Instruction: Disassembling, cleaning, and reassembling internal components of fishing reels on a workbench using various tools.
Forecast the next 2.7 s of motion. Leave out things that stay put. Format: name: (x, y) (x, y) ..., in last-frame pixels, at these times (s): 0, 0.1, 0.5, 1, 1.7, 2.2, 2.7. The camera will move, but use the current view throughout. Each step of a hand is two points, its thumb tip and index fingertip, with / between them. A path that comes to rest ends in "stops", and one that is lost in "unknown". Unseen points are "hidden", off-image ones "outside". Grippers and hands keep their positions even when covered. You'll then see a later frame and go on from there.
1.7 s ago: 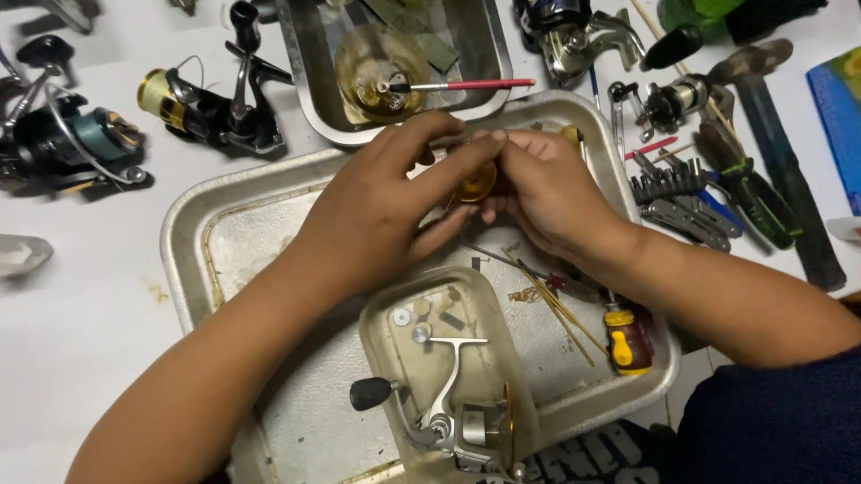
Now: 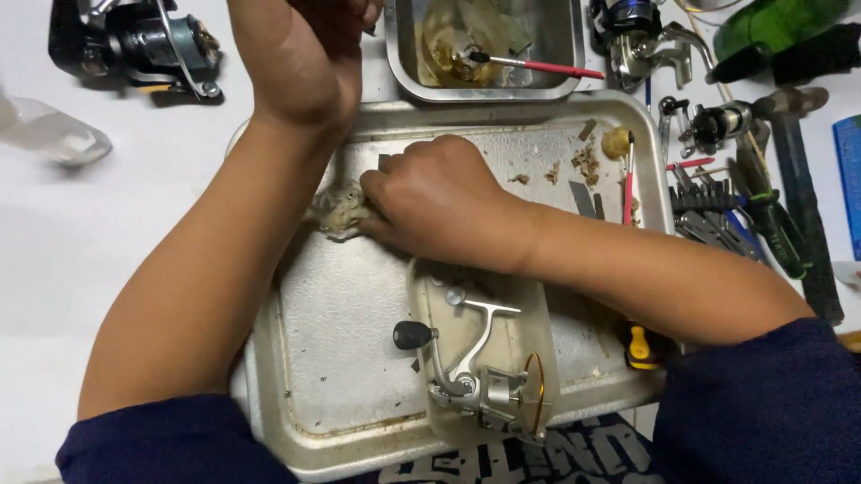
gold fishing reel spool: hidden hidden outside (587, 50) (534, 61) (524, 84) (544, 104)
crumpled dirty white tissue: (342, 211) (338, 209) (556, 99) (598, 129) (633, 122) (576, 128) (612, 127)
right hand: (365, 215)/(389, 197) (371, 201)/(392, 196) (565, 120)/(564, 139) (636, 137)/(628, 99) (649, 54)/(625, 35) (598, 88)/(583, 68) (569, 110)/(577, 105)

